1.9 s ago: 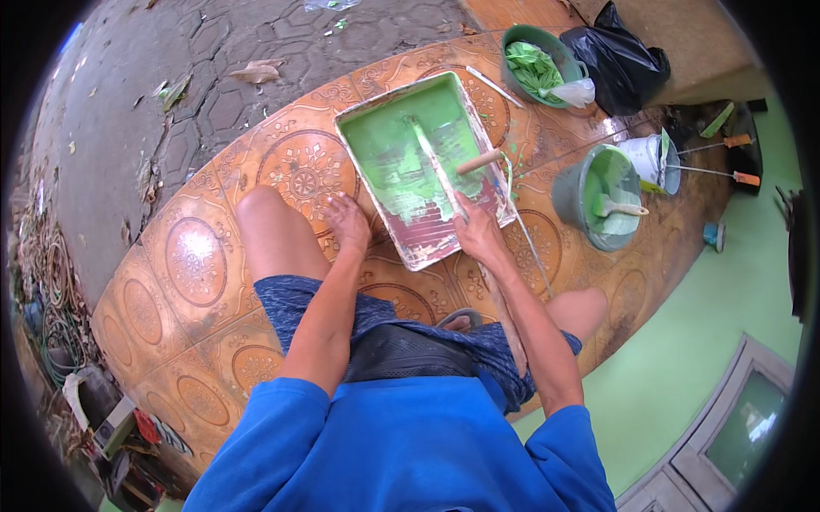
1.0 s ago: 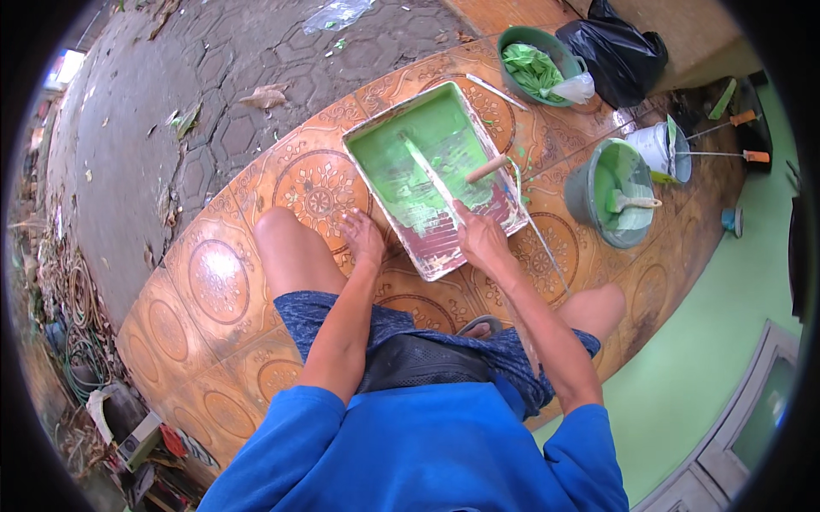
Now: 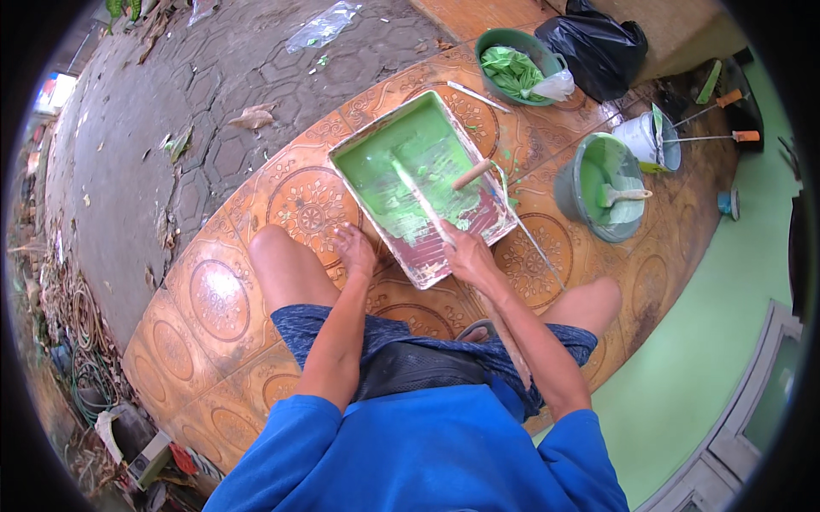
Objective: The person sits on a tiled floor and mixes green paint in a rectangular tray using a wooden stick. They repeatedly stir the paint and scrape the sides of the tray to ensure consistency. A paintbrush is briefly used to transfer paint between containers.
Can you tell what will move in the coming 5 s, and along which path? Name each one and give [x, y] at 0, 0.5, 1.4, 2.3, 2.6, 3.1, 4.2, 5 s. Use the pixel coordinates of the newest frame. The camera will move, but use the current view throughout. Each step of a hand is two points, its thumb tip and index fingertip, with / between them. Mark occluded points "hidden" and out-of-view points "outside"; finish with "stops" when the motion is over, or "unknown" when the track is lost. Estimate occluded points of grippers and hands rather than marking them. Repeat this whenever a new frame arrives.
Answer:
long wooden stirring stick: [461, 256] [460, 252] [455, 246] [470, 250] [465, 250] [473, 243] [453, 250] [459, 260]
right hand: [449, 247]/[448, 222] [449, 245]/[447, 218] [441, 233]/[433, 203] [456, 241]/[455, 214] [452, 245]/[450, 218] [462, 227]/[463, 201] [437, 240]/[434, 211] [446, 256]/[440, 229]

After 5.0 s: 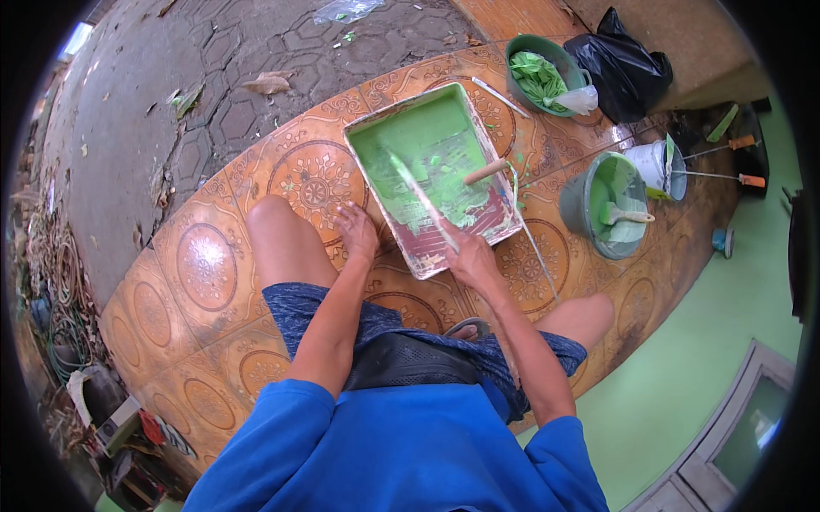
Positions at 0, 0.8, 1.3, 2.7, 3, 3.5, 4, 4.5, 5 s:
long wooden stirring stick: [461, 255] [486, 276] [480, 272] [457, 254] [463, 263] [460, 265] [509, 255] [499, 259] [500, 254]
left hand: [362, 223]/[349, 203] [363, 223]/[349, 202] [361, 223]/[348, 202] [359, 222]/[347, 201] [362, 225]/[347, 202] [362, 227]/[341, 200] [356, 235]/[338, 198] [356, 240]/[332, 205] [377, 265]/[368, 252]
right hand: [449, 248]/[446, 221] [482, 276]/[483, 247] [472, 270]/[474, 242] [451, 234]/[452, 208] [454, 241]/[457, 215] [456, 256]/[465, 233] [512, 266]/[515, 254] [510, 284]/[514, 276] [518, 288]/[517, 281]

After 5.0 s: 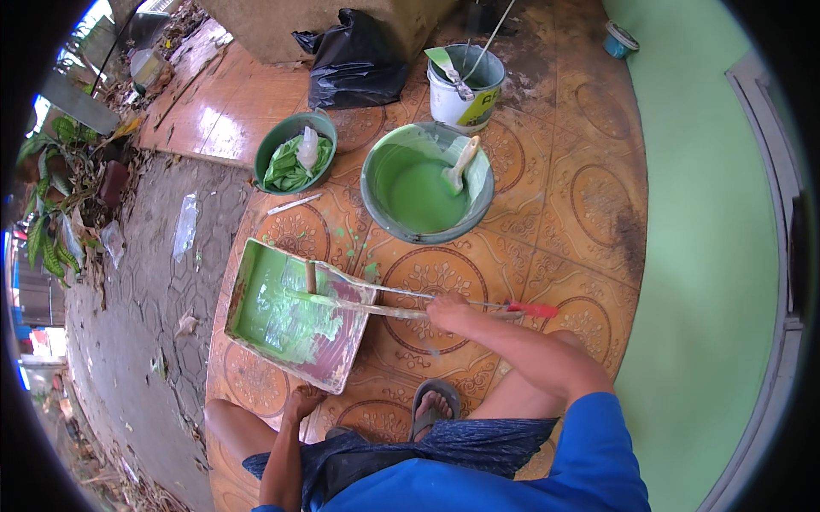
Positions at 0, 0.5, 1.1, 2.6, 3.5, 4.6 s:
long wooden stirring stick: [404, 314] [385, 304] stops
putty knife with paint-stained handle: [451, 73] [460, 75] [450, 74] [306, 330] stops
left hand: [328, 397]/[321, 390] [312, 413]/[289, 401] [350, 416]/[337, 401] [299, 379]/[270, 366] stops
right hand: [443, 326]/[441, 319] [461, 101]/[471, 84] [467, 84]/[464, 86] [319, 344]/[322, 328] [315, 346]/[318, 329] [322, 347]/[308, 329]

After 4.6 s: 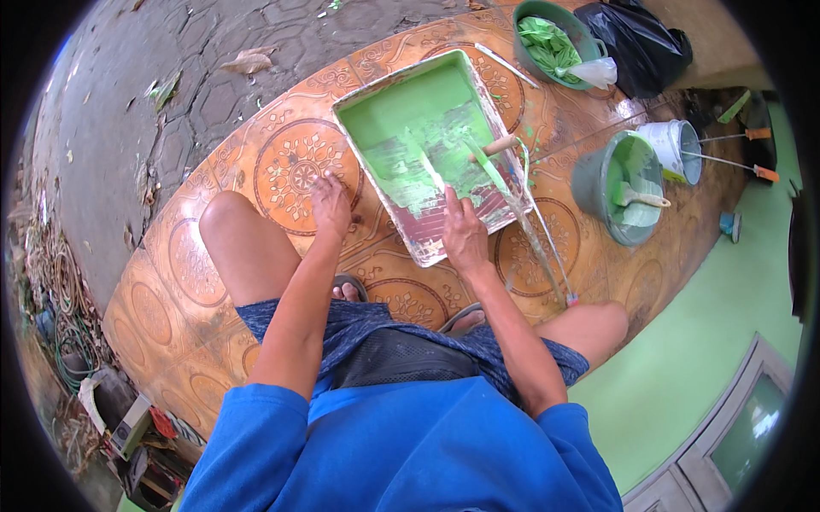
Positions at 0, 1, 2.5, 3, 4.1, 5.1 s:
long wooden stirring stick: [521, 216] [521, 216] [521, 216] [521, 216] [544, 220] [526, 216]
putty knife with paint-stained handle: [433, 173] [447, 231] stops
long paint roller with red handle: [536, 210] [537, 225] [635, 208] [639, 212] [641, 235] [641, 235]
left hand: [349, 210]/[326, 173] [405, 234]/[393, 231] [427, 232]/[424, 228] [431, 230]/[428, 226] [445, 225]/[443, 227] [459, 228]/[456, 230]
right hand: [449, 213]/[452, 186] [549, 281]/[559, 257] [625, 259]/[625, 256] [626, 253]/[634, 248] [567, 265]/[568, 236] [545, 254]/[541, 220]

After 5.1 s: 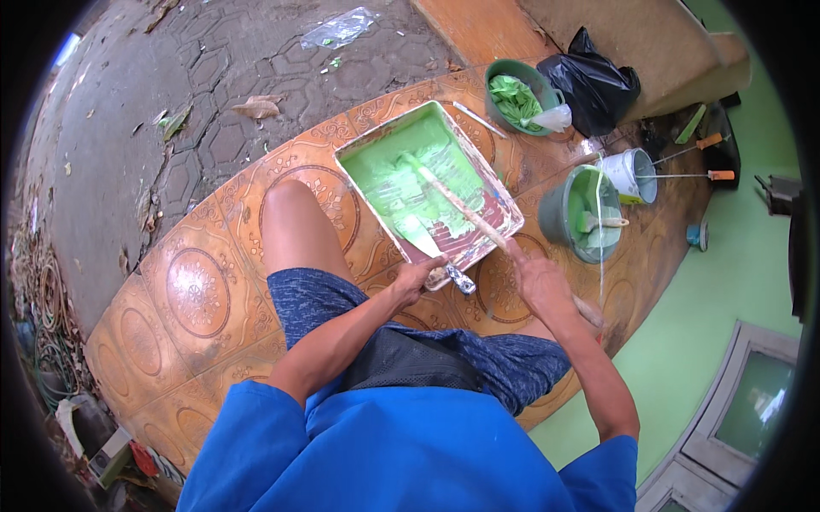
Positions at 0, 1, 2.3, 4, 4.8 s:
long wooden stirring stick: [500, 241] [474, 254] [509, 228] [468, 255] [469, 255]
right hand: [518, 267]/[512, 240] [502, 272]/[493, 249] [519, 253]/[516, 230] [490, 271]/[483, 251] [490, 270]/[484, 249]

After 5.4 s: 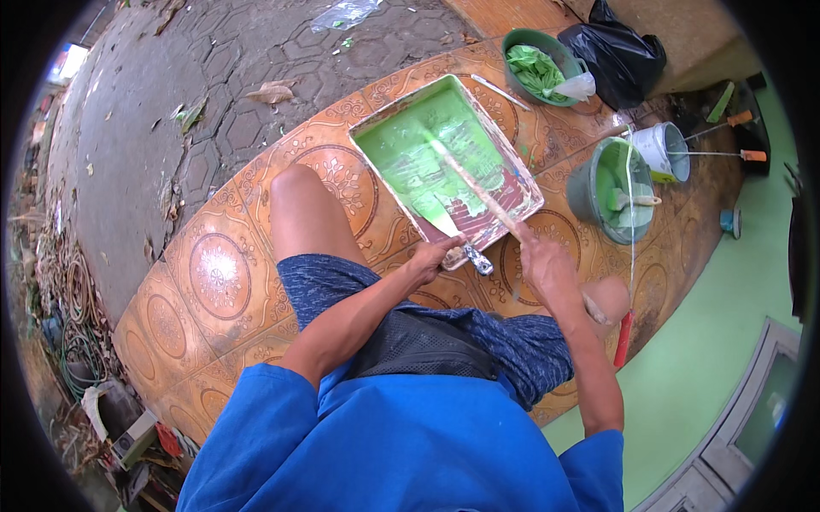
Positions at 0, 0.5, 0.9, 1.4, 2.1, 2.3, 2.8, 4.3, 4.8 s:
long wooden stirring stick: [515, 228] [511, 229] [515, 231] [522, 227] [487, 249] [498, 229] [494, 230] [531, 208] [533, 205]
right hand: [529, 247]/[526, 223] [528, 246]/[526, 223] [530, 244]/[526, 223] [532, 242]/[529, 221] [506, 263]/[501, 242] [515, 253]/[510, 233] [510, 249]/[504, 229] [539, 230]/[538, 208] [538, 222]/[536, 203]

